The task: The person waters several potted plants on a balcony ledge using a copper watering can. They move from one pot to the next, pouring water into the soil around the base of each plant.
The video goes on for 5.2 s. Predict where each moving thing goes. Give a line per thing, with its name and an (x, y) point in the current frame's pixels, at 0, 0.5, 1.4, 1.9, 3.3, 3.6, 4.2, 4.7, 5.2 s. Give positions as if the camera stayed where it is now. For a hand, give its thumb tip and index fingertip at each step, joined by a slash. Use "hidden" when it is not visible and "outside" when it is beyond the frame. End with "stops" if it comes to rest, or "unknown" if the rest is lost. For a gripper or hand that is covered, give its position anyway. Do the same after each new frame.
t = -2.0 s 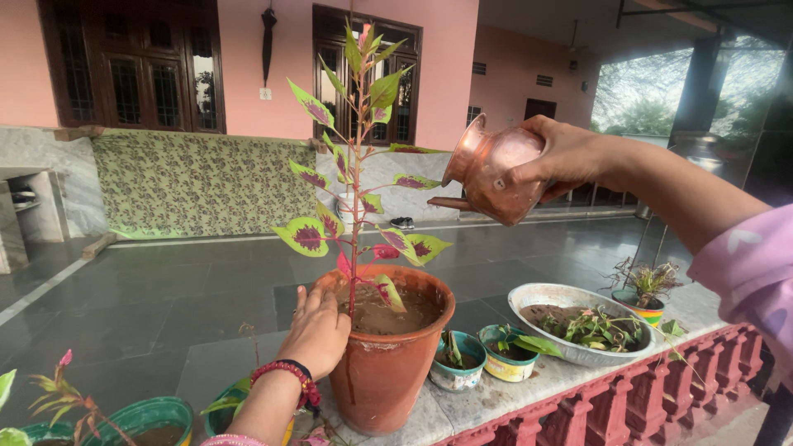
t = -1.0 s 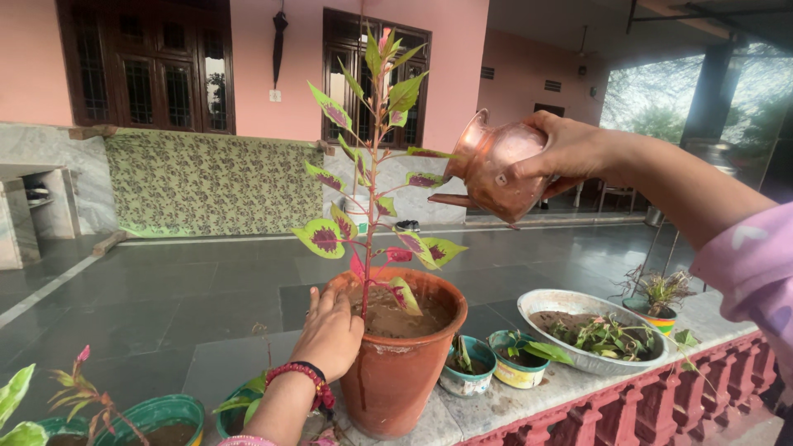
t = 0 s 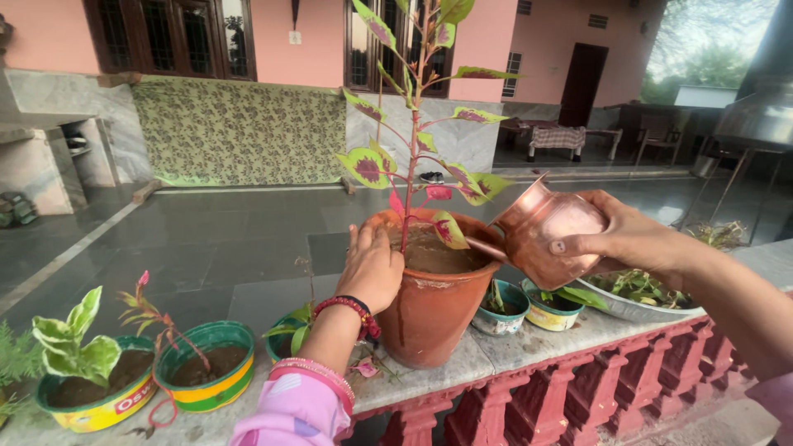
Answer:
copper watering can: (550, 235) (553, 235) (560, 239) (565, 292) (572, 284) (578, 282) (575, 264) (581, 273) (601, 295)
left hand: (394, 252)/(379, 227) (393, 255)/(380, 229) (391, 257)/(378, 229) (387, 254)/(377, 230) (562, 248)/(540, 246) (495, 284)/(489, 254) (498, 305)/(483, 270) (491, 314)/(482, 269) (494, 323)/(499, 261)
right hand: (553, 243)/(567, 208) (563, 252)/(560, 192) (563, 254)/(583, 210) (567, 310)/(595, 270) (583, 305)/(578, 276) (601, 300)/(601, 274) (588, 278)/(607, 251) (596, 294)/(612, 264) (638, 314)/(585, 287)

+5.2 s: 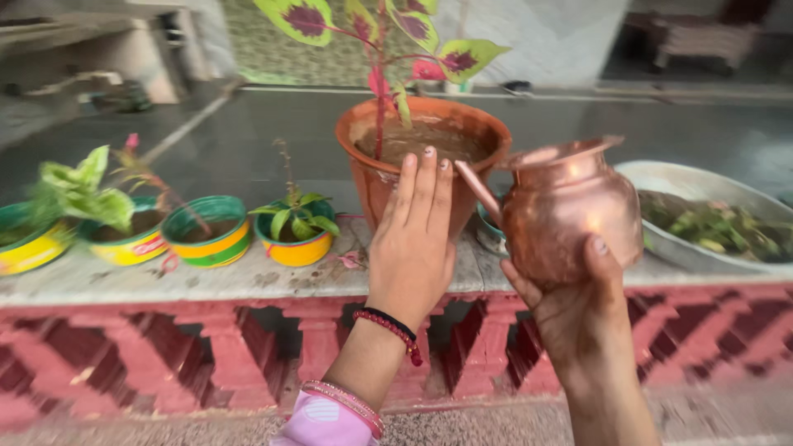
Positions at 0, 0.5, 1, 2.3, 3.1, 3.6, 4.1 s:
copper watering can: (570, 216) (505, 284) (337, 287) (89, 256) (82, 265) (39, 276) outside
left hand: (439, 231)/(443, 158) (422, 290)/(386, 236) (285, 296)/(292, 272) (10, 300)/outside (7, 304)/outside (24, 262)/(54, 268) outside
right hand: (598, 239)/(564, 207) (534, 318)/(495, 272) (348, 314)/(341, 268) (70, 278)/(136, 245) (48, 288)/(136, 256) (5, 312)/(78, 267) outside

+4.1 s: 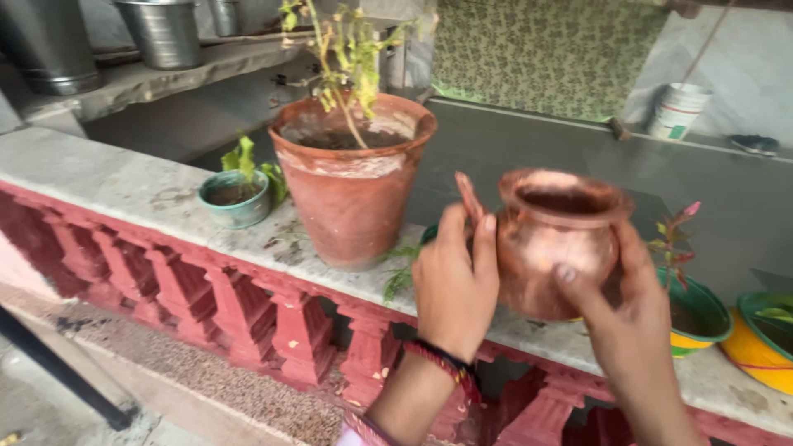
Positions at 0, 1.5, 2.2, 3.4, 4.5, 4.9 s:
copper watering can: (558, 245) (490, 104) (472, 101) (479, 103) (680, 210) outside
left hand: (488, 217)/(478, 219) (356, 153)/(348, 150) (350, 155)/(341, 157) (356, 150)/(347, 155) (483, 209)/(471, 137) (629, 257)/(629, 190)
right hand: (562, 272)/(603, 210) (464, 115)/(490, 50) (446, 119)/(475, 46) (454, 121)/(493, 51) (661, 194)/(695, 156) outside

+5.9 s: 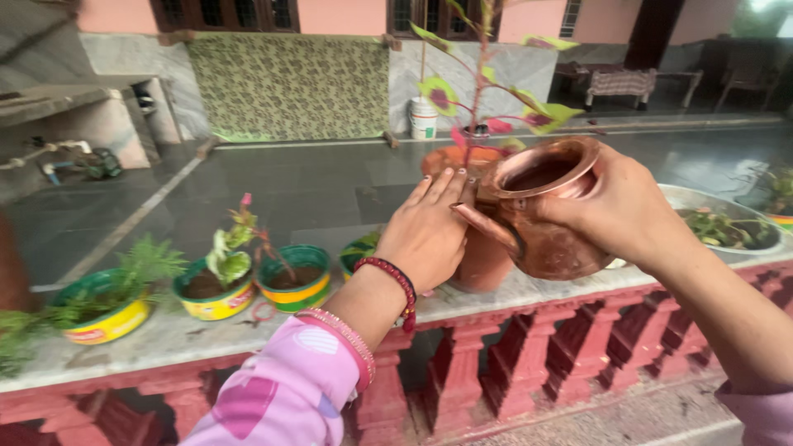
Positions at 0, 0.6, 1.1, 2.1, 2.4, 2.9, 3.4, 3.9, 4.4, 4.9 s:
copper watering can: (555, 211) (638, 217) (642, 217) (694, 237) (682, 230) (660, 225) (655, 224) (652, 223) stops
left hand: (459, 236)/(462, 202) (500, 229)/(508, 181) (510, 239)/(512, 187) (578, 285)/(566, 241) (566, 270)/(554, 249) stops
right hand: (540, 209)/(552, 155) (625, 210)/(637, 178) (618, 206)/(649, 174) (671, 235)/(710, 202) (663, 236)/(694, 201) (639, 237)/(670, 196) (628, 240)/(671, 195) (630, 238)/(667, 193) (627, 237)/(664, 191) (623, 236)/(664, 189)

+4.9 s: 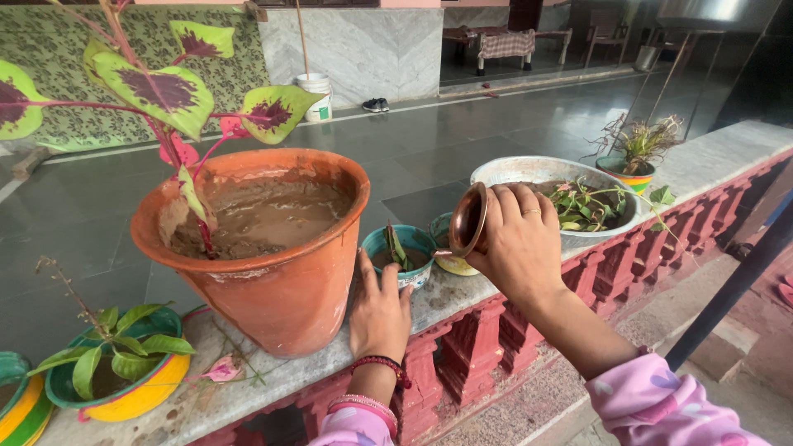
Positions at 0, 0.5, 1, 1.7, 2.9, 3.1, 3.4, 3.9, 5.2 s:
copper watering can: (478, 224) (476, 224) (494, 230) (705, 215) (677, 152) (658, 148) (621, 136) (573, 122) (599, 108)
left hand: (407, 290)/(394, 267) (406, 291)/(393, 269) (407, 290)/(392, 266) (414, 286)/(399, 253) (562, 210)/(553, 198) (549, 198)/(538, 198) (519, 200)/(502, 186) (517, 208)/(501, 198) (516, 210)/(507, 206)
right hand: (452, 246)/(488, 181) (454, 246)/(485, 183) (478, 252)/(507, 189) (681, 209)/(726, 174) (659, 162)/(694, 129) (638, 157)/(675, 126) (606, 144)/(636, 114) (563, 131)/(583, 98) (592, 117)/(612, 82)

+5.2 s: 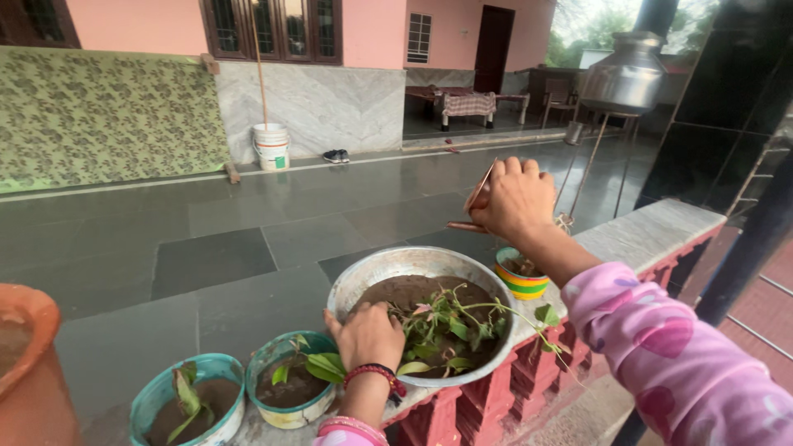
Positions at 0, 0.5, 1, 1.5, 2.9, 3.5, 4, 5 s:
copper watering can: (488, 202) (536, 204) (496, 201) (457, 191) (554, 213) (676, 237) (671, 259) (583, 241)
left hand: (392, 320)/(386, 312) (393, 319)/(386, 315) (391, 321)/(384, 315) (388, 320)/(386, 310) (389, 321)/(374, 289) (395, 294)/(378, 300) (531, 302)/(509, 280) (528, 330)/(523, 292)
right hand: (480, 212)/(501, 174) (524, 216)/(549, 176) (489, 214)/(509, 173) (440, 204)/(467, 162) (531, 214)/(565, 183) (652, 232)/(688, 204) (653, 261)/(685, 233) (580, 254)/(594, 217)

